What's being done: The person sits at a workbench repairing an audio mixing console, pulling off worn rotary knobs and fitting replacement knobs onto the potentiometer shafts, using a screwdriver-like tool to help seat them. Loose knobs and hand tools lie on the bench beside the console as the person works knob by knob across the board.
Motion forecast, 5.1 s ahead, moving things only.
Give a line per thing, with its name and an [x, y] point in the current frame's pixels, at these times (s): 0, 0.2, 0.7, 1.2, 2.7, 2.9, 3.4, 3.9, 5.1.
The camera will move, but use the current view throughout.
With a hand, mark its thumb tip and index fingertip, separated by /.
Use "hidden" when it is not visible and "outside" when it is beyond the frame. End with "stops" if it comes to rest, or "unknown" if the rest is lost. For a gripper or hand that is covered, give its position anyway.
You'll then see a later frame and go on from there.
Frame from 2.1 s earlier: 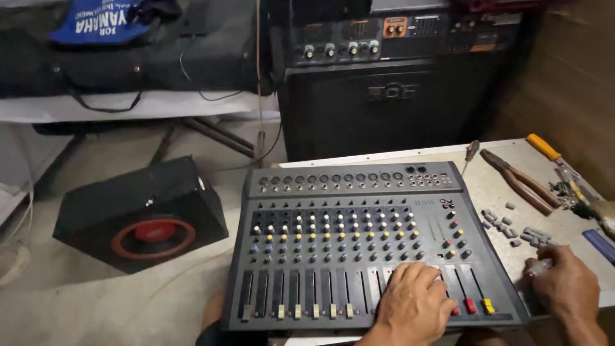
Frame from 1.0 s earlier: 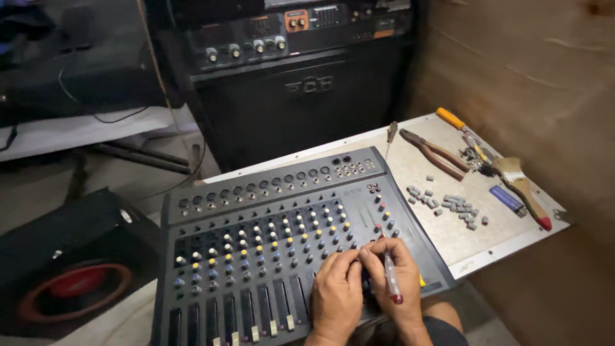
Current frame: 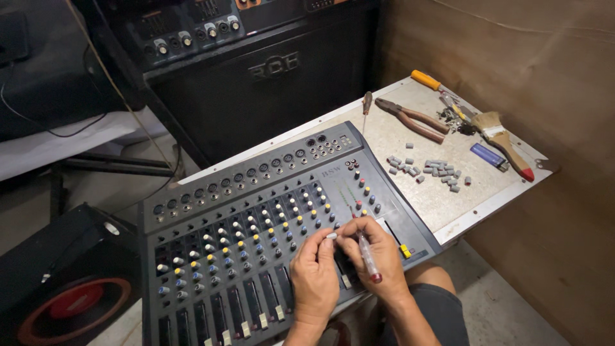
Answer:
clear tester screwdriver with red cap: [364, 247] [361, 246] [333, 238] [316, 232] [294, 216] [291, 216] [289, 212] [281, 204] [302, 191]
small grey rotary knob: [332, 236] [326, 238] [302, 236] [285, 225] [255, 214] [254, 213] [248, 208] [240, 203] [217, 186]
left hand: [327, 239]/[327, 231] [321, 240]/[321, 234] [299, 243]/[297, 236] [278, 237]/[280, 224] [247, 218]/[248, 201] [249, 217]/[247, 209] [240, 211]/[242, 203] [238, 209]/[237, 198] [210, 191]/[219, 176]
right hand: [341, 239]/[347, 236] [336, 236]/[341, 234] [310, 232]/[315, 229] [291, 227]/[298, 222] [265, 213]/[274, 207] [262, 212]/[270, 207] [258, 208]/[266, 203] [250, 200]/[258, 197] [263, 189]/[260, 188]

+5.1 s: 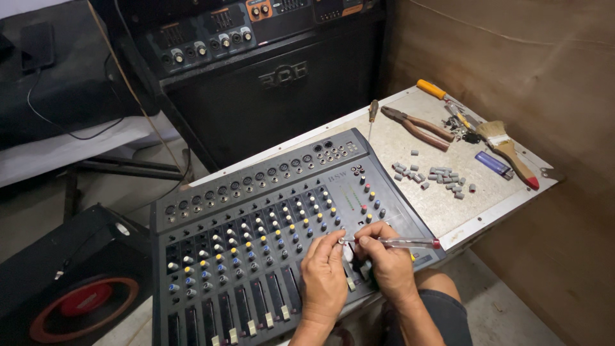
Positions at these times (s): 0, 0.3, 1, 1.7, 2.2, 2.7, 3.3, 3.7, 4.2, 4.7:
small grey rotary knob: [341, 240] [343, 241] [345, 238] [347, 239] [347, 238] [349, 237] [352, 235] stops
left hand: [337, 244]/[341, 233] [339, 244]/[342, 232] [338, 242]/[343, 231] [341, 242]/[344, 231] [341, 242]/[346, 232] [342, 240]/[345, 228] [352, 238]/[348, 228] stops

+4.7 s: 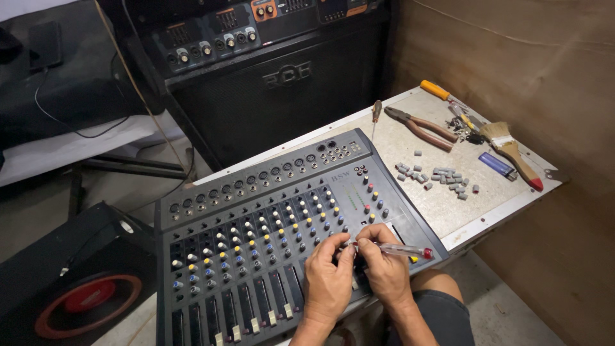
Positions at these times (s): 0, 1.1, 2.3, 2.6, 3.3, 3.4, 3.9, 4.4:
clear tester screwdriver with red cap: [390, 248] [393, 247] [406, 252] [402, 251] [395, 250] [396, 249] [403, 249] [392, 249]
right hand: [363, 240]/[361, 241] [366, 237]/[364, 241] [379, 239]/[376, 244] [374, 238]/[371, 244] [369, 237]/[367, 239] [369, 237]/[367, 238] [376, 235]/[372, 239] [364, 235]/[363, 238]

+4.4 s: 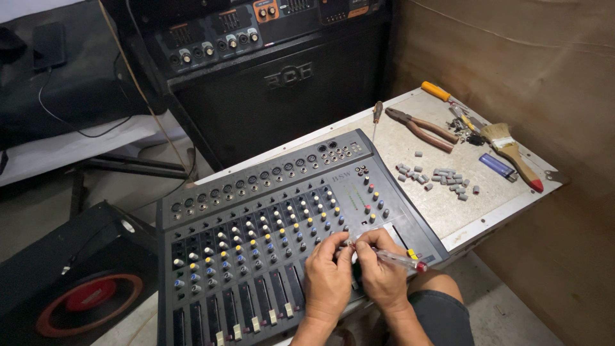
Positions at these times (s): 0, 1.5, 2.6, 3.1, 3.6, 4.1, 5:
clear tester screwdriver with red cap: [388, 256] [363, 261] [364, 258] [357, 257] stops
left hand: [349, 247]/[344, 236] [336, 239]/[339, 231] [348, 239]/[345, 237] [337, 237]/[340, 236] stops
right hand: [361, 241]/[360, 244] [345, 245]/[351, 234] [350, 243]/[349, 230] [347, 241]/[348, 229] [348, 240]/[347, 228] [343, 244]/[347, 230] [343, 246]/[347, 235]

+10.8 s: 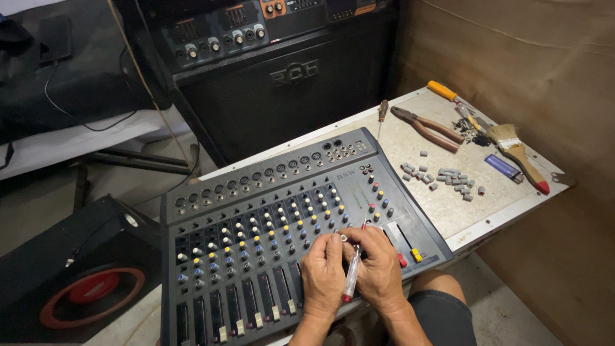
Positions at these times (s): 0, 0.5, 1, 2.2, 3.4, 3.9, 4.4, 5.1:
clear tester screwdriver with red cap: [355, 261] [355, 261] [354, 262] [358, 258] [258, 261] [242, 250] [228, 246] [219, 246]
small grey rotary knob: [343, 238] [343, 239] [341, 239] [339, 234] [233, 237] [200, 228] [186, 223] hidden
left hand: [335, 236]/[343, 239] [334, 236]/[341, 237] [335, 234]/[340, 236] [326, 234]/[339, 238] [235, 236]/[235, 236] [201, 226]/[198, 223] [187, 224]/[186, 217] [180, 223]/[179, 221]
right hand: [342, 245]/[344, 232] [341, 246]/[343, 233] [341, 246]/[344, 233] [341, 242]/[343, 229] [242, 252]/[238, 234] [226, 241]/[227, 230] [213, 236]/[215, 228] [204, 237]/[206, 228]

